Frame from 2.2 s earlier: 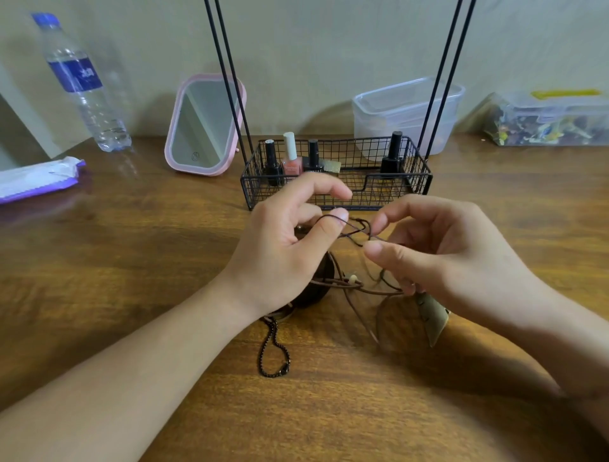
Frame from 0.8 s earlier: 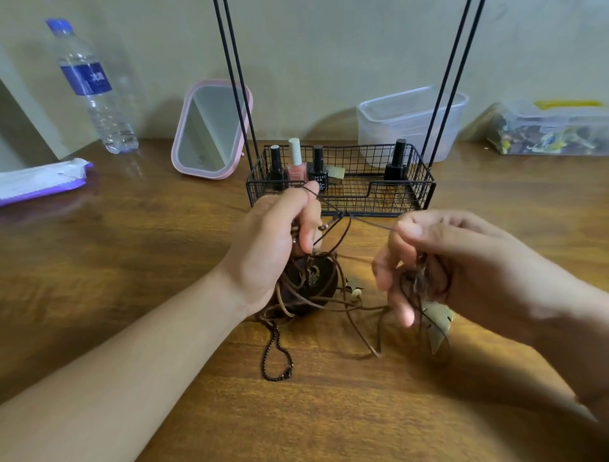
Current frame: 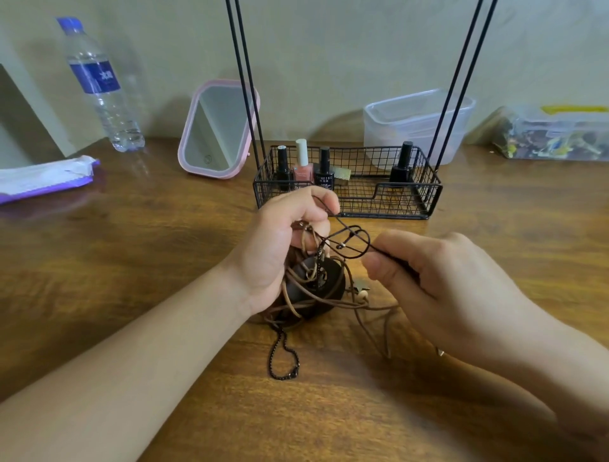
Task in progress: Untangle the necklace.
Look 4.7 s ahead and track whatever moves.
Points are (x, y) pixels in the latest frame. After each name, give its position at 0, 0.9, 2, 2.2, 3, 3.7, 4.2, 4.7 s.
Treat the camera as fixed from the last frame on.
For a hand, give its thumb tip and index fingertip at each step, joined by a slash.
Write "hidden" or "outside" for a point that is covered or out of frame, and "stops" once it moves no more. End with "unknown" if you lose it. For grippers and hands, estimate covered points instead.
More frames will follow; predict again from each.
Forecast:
tangled bunch of cord necklaces with pendants: (319, 278) (338, 261) (339, 305) (338, 305) (347, 294) (344, 301) (347, 308) (344, 318)
left hand: (328, 217)/(339, 216) (379, 262)/(377, 198) (369, 247)/(373, 239) (370, 244)/(375, 236) (363, 225)/(366, 224) (381, 248)/(380, 230) (370, 253)/(374, 254) (390, 290)/(392, 266)
right hand: (364, 256)/(387, 274) (369, 241)/(395, 284) (394, 247)/(422, 277) (394, 247)/(422, 277) (366, 236)/(368, 250) (425, 208)/(417, 240) (412, 211)/(403, 242) (385, 241)/(381, 256)

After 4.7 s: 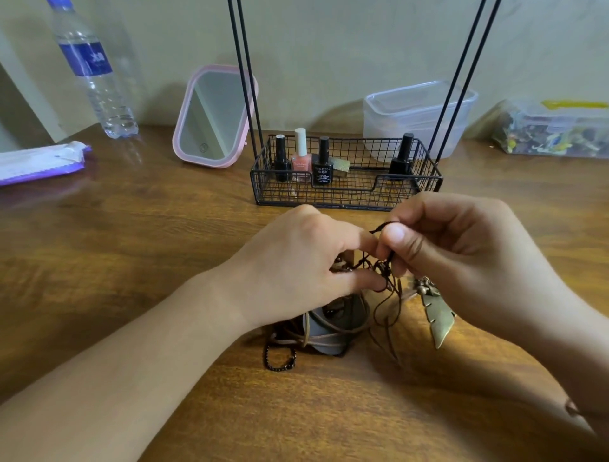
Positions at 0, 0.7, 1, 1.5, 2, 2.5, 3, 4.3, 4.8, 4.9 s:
tangled bunch of cord necklaces with pendants: (343, 310) (342, 310) (321, 293) (314, 285) (312, 283) (315, 285) (319, 282) (326, 272) (329, 273) (334, 273)
left hand: (390, 282)/(392, 258) (361, 262)/(381, 264) (331, 239)/(349, 250) (315, 232)/(328, 241) (314, 241)/(330, 214) (336, 250)/(346, 211) (334, 229)/(349, 206) (317, 178)/(331, 165) (344, 182)/(354, 160) (353, 190)/(362, 158)
right hand: (386, 232)/(381, 247) (515, 163)/(518, 203) (492, 225)/(483, 254) (461, 201)/(476, 210) (439, 237)/(435, 238) outside/(588, 149) (462, 232)/(473, 236) (386, 303)/(399, 325) (377, 235)/(374, 236) (371, 229)/(359, 236)

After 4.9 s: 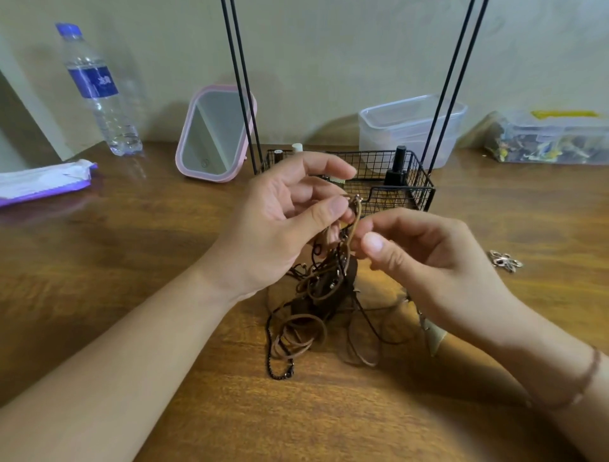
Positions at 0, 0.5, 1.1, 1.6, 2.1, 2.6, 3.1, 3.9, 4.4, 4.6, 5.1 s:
tangled bunch of cord necklaces with pendants: (329, 284) (338, 284) (325, 285) (308, 283) (317, 272) (321, 269) (322, 276) (310, 275) (319, 290) (322, 295) (328, 303)
left hand: (346, 204)/(353, 175) (340, 237)/(364, 196) (324, 225)/(339, 179) (270, 188)/(266, 151) (296, 187)/(286, 135) (284, 178)/(267, 131) (263, 186)/(261, 149) (238, 191)/(234, 158) (263, 198)/(267, 177) (258, 217)/(264, 186) (297, 232)/(311, 221)
right hand: (363, 241)/(352, 248) (382, 214)/(382, 227) (398, 247)/(391, 246) (389, 311)/(389, 299) (377, 290)/(376, 284) (428, 314)/(430, 297) (393, 267)/(380, 277) (372, 311)/(361, 313) (478, 367)/(448, 389) (399, 285)/(384, 299) (395, 254)/(399, 242)

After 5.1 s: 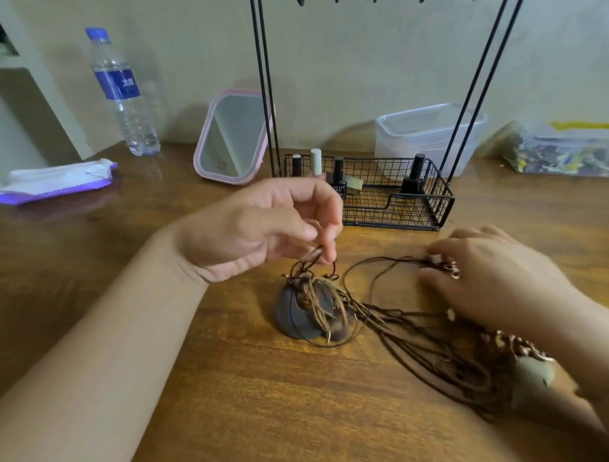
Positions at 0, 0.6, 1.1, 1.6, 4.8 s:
tangled bunch of cord necklaces with pendants: (347, 310) (348, 312) (375, 303) (371, 300) (377, 288)
left hand: (323, 238)/(336, 227) (305, 283)/(330, 264) (308, 245)/(302, 238) (352, 241)/(364, 219) (359, 225)/(358, 230)
right hand: (414, 262)/(417, 250) (387, 294)/(399, 296) (485, 273)/(494, 275) (358, 252)/(351, 219) (490, 266)/(470, 279)

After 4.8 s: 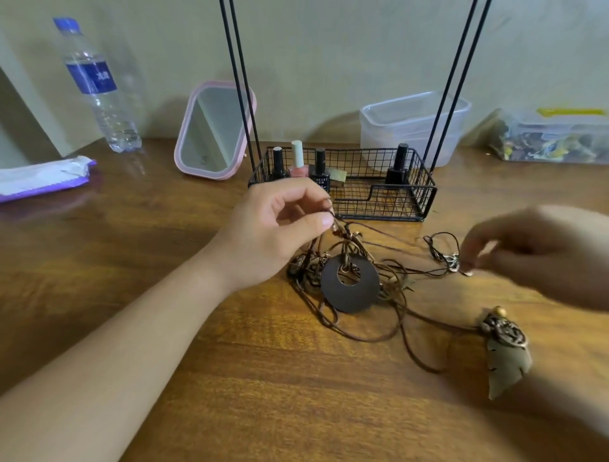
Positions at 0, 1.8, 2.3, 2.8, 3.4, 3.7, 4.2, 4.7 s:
tangled bunch of cord necklaces with pendants: (354, 281) (382, 296) (392, 281) (381, 297) (385, 298) (350, 290) (344, 277) (358, 252)
left hand: (335, 217)/(334, 222) (375, 293)/(375, 269) unknown

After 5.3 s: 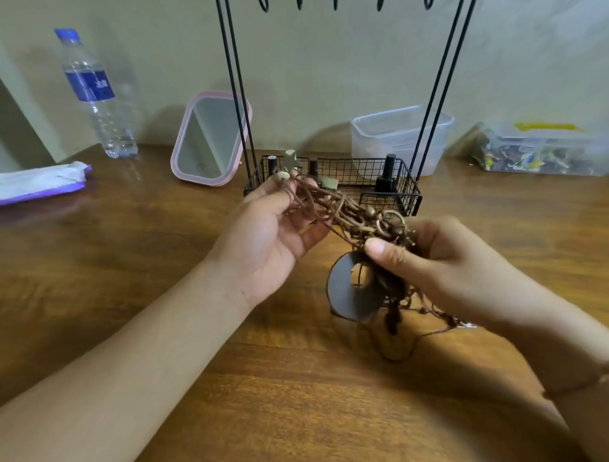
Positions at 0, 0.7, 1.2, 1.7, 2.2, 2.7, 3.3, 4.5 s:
tangled bunch of cord necklaces with pendants: (366, 243) (409, 232) (456, 207) (465, 209) (386, 247) (333, 240) (272, 200) (309, 258)
left hand: (301, 183)/(308, 174) (400, 284)/(408, 270) (362, 284)/(387, 258) (320, 263)/(343, 279) (398, 287)/(419, 184) (331, 213)/(331, 204) (253, 158)/(259, 144) (312, 263)/(318, 245)
right hand: (367, 245)/(371, 274) (412, 186)/(389, 210) (474, 156)/(450, 173) (477, 157)/(458, 175) (368, 191)/(324, 205) (406, 243)/(383, 219) (451, 286)/(463, 289) (360, 280)/(331, 268)

